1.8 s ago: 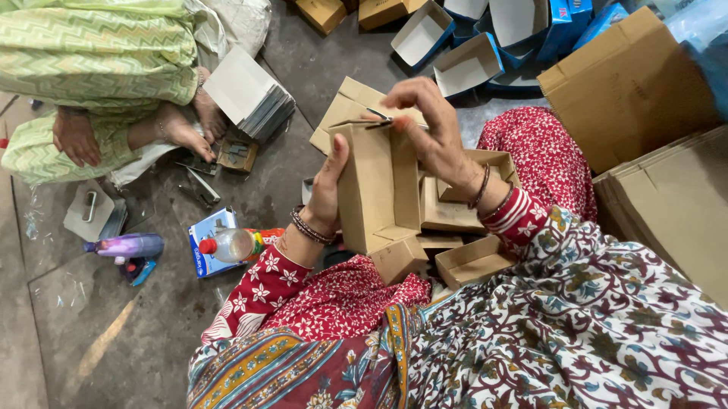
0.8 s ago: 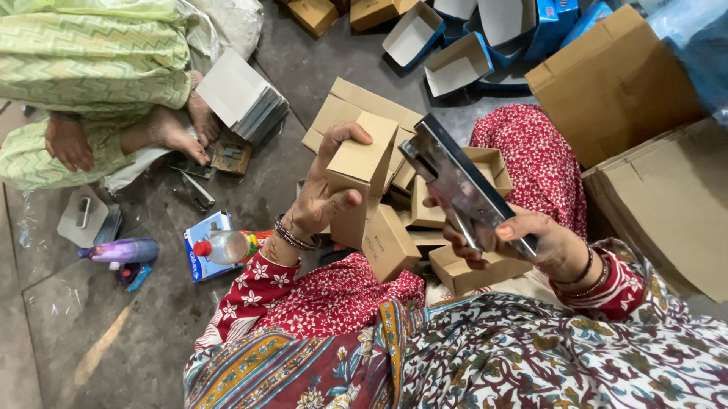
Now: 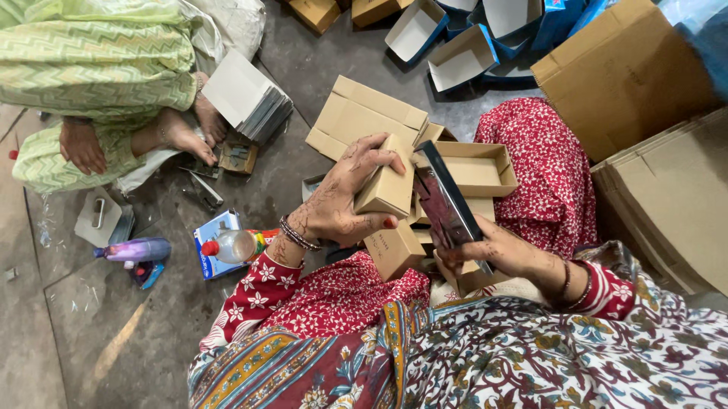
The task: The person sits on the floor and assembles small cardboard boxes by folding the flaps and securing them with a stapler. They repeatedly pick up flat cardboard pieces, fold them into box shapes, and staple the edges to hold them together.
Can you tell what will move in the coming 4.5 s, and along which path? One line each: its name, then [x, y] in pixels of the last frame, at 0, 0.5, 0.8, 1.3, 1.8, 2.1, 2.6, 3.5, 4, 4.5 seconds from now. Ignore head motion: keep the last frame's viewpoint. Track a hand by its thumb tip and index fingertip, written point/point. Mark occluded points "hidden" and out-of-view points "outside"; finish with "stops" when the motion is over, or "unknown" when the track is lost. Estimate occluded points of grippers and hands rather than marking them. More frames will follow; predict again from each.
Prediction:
black and chrome plier stapler: [447, 207] [444, 240] [473, 195] [399, 88] [354, 110] [352, 134] [352, 126] hidden hidden [312, 148]
small brown cardboard box: [384, 182] [394, 188] [373, 190] [386, 250] stops
small brown cardboard box: [362, 118] [362, 118] [362, 118] [362, 118] [294, 152] [287, 145] [279, 147] [183, 193] [269, 247] [298, 250]
left hand: [397, 231]/[400, 165] [401, 239]/[409, 177] [392, 199]/[402, 152] [359, 173]/[341, 155] [365, 179]/[348, 162] [376, 181]/[357, 160] [336, 152]/[313, 144] [322, 129]/[301, 94] [343, 147]/[359, 139] [354, 164]/[364, 128]
right hand: [452, 258]/[437, 245] [445, 290]/[440, 273] [482, 252]/[450, 214] [412, 133]/[409, 110] [379, 137]/[384, 114] [384, 150]/[381, 122] [384, 144]/[379, 111] [421, 69]/[394, 57] [439, 125]/[432, 114] [386, 154]/[394, 142]

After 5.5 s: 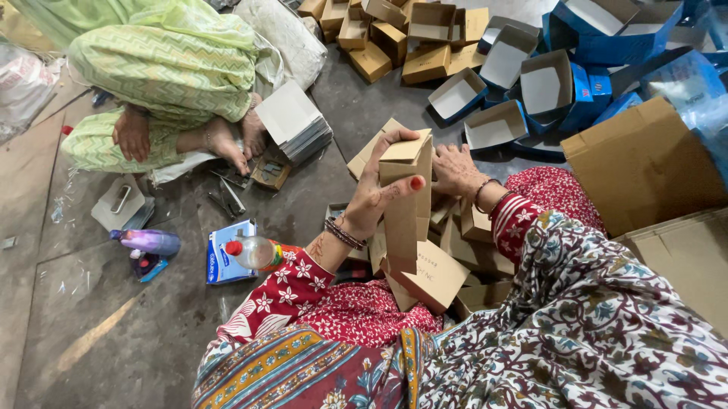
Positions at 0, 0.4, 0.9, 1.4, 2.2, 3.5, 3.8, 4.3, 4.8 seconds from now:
black and chrome plier stapler: [439, 152] [448, 150] [522, 224] [499, 234] [481, 263] [409, 157] stops
small brown cardboard box: [406, 199] [402, 194] [426, 194] [437, 209] [439, 208] [468, 205] [475, 231] [463, 211] [435, 222]
left hand: [413, 184]/[412, 138] [399, 181]/[406, 136] [448, 230]/[452, 170] [458, 259]/[470, 197] [454, 254]/[460, 192] [431, 211]/[441, 162] [437, 217]/[478, 172] [428, 186]/[458, 161] [433, 188]/[445, 141]
right hand: [426, 188]/[429, 157] [448, 148]/[435, 157] [537, 284]/[479, 248] [493, 292]/[473, 274] [472, 317]/[463, 303] [515, 173]/[509, 160] [519, 201]/[507, 185] [518, 180]/[494, 153] [458, 195]/[459, 167]

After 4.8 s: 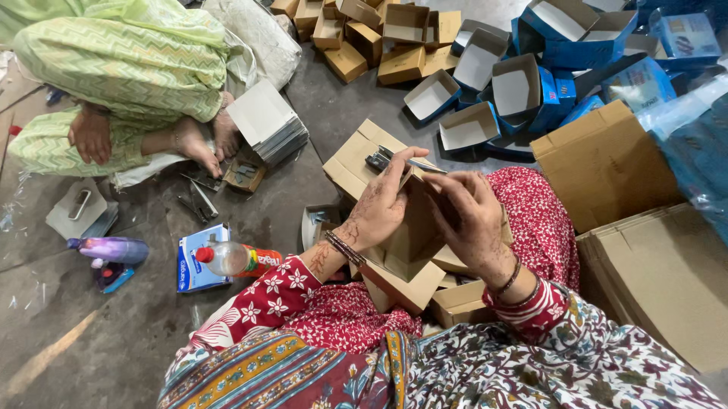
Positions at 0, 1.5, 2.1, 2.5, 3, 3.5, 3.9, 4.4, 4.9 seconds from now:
black and chrome plier stapler: [387, 160] [488, 194] [479, 223] [462, 232] [455, 258] [531, 176] [407, 137] [369, 162] [371, 165]
small brown cardboard box: [412, 225] [383, 183] [411, 196] [412, 203] [413, 203] [410, 256] [468, 253] stops
left hand: [409, 192]/[420, 146] [394, 188]/[401, 146] [435, 234]/[437, 181] [435, 241]/[438, 189] [437, 237]/[438, 190] [411, 194]/[418, 170] [375, 209]/[358, 190] [387, 208]/[360, 184] [366, 183]/[334, 165]
right hand: [434, 198]/[434, 171] [523, 230]/[455, 208] [492, 271]/[456, 252] [458, 286]/[444, 276] [452, 311]/[445, 300] [511, 227]/[498, 195] [419, 175]/[420, 159] [391, 186]/[394, 155] [392, 186]/[394, 157]

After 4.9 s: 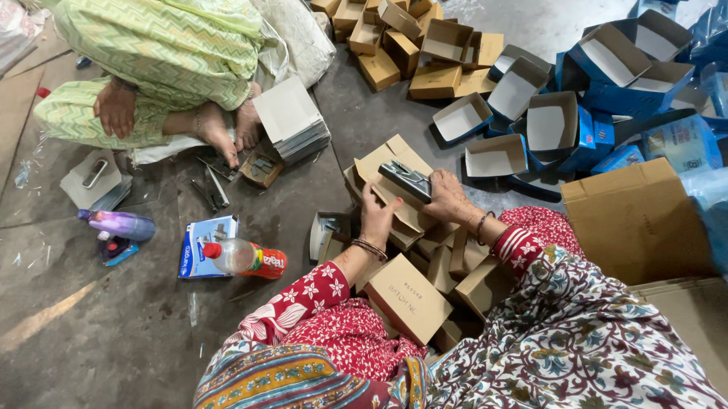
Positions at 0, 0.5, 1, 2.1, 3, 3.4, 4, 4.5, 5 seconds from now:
black and chrome plier stapler: [407, 182] [436, 156] hidden [397, 190] [397, 190] [433, 192] [493, 196] [550, 254] [542, 269]
small brown cardboard box: [395, 185] [398, 185] [411, 187] [427, 340] [387, 327] [414, 299] [378, 290] [623, 276] hidden
left hand: [401, 200]/[371, 176] [375, 184]/[377, 180] [370, 166]/[374, 155] [448, 197]/[450, 177] [462, 231]/[465, 186] [475, 204]/[480, 161] [447, 201]/[447, 154] [452, 238]/[458, 177] [474, 276]/[489, 212]
right hand: [424, 206]/[430, 177] [435, 188]/[444, 172] [470, 149]/[443, 154] [467, 240]/[496, 199] [485, 182]/[447, 150] [349, 281]/[326, 273] [483, 174]/[477, 177] [563, 307]/[499, 255] [539, 326]/[498, 279]

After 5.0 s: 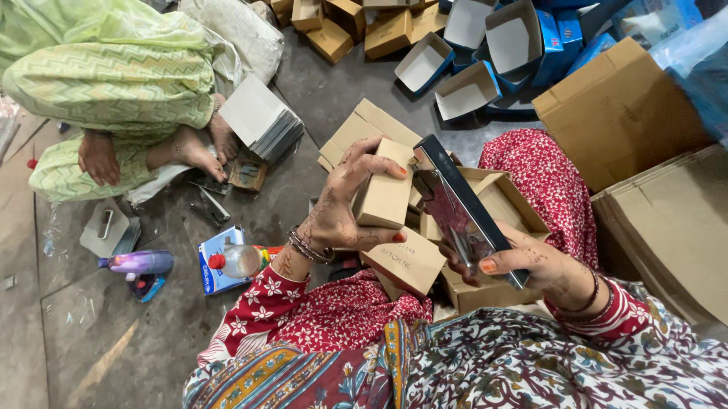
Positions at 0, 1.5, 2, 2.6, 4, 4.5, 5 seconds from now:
black and chrome plier stapler: [466, 211] [450, 256] [435, 222] hidden [329, 179] [329, 179] [381, 168]
small brown cardboard box: [384, 187] [402, 202] [364, 171] [370, 131] [407, 215] [401, 230] [358, 201]
left hand: [403, 238]/[397, 172] [412, 252]/[410, 187] [396, 207]/[369, 146] [363, 175]/[296, 100] [377, 192]/[384, 151] [363, 193]/[409, 164] [332, 172]/[349, 137]
right hand: [488, 266]/[448, 230] [465, 319]/[432, 287] [440, 261]/[417, 227] [400, 126]/[388, 113] [412, 212]/[409, 184] [410, 176]/[422, 168] [372, 191]/[363, 152]

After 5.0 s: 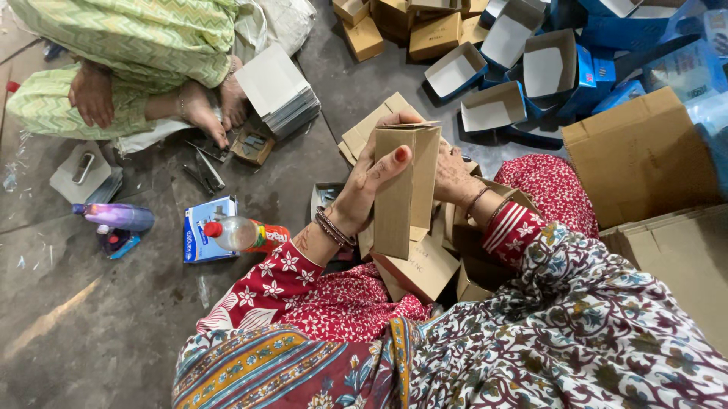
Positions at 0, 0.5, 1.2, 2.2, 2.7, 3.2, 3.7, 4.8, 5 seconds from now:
black and chrome plier stapler: [428, 159] [449, 161] [518, 215] [488, 260] [495, 251] [493, 95] [410, 123] hidden hidden
small brown cardboard box: [405, 187] [395, 180] [421, 173] [432, 198] [424, 185] [418, 271] stops
flat creased cardboard blank: [370, 131] [370, 131] [370, 131] [370, 131] [370, 131] [370, 131] [393, 152] [414, 122] [457, 139]
left hand: [400, 151]/[414, 120] [391, 152]/[407, 119] [445, 219]/[457, 161] [453, 244]/[470, 187] [461, 218]/[464, 163] [402, 163]/[394, 147] [386, 180]/[371, 160] [375, 127]/[376, 101] [411, 132]/[399, 82]
right hand: [401, 183]/[399, 142] [430, 144]/[425, 145] [537, 267]/[486, 237] [503, 325]/[465, 281] [501, 300]/[471, 260] [488, 151]/[478, 123] [425, 156]/[431, 137] [462, 103]/[455, 82] [513, 117]/[522, 68]

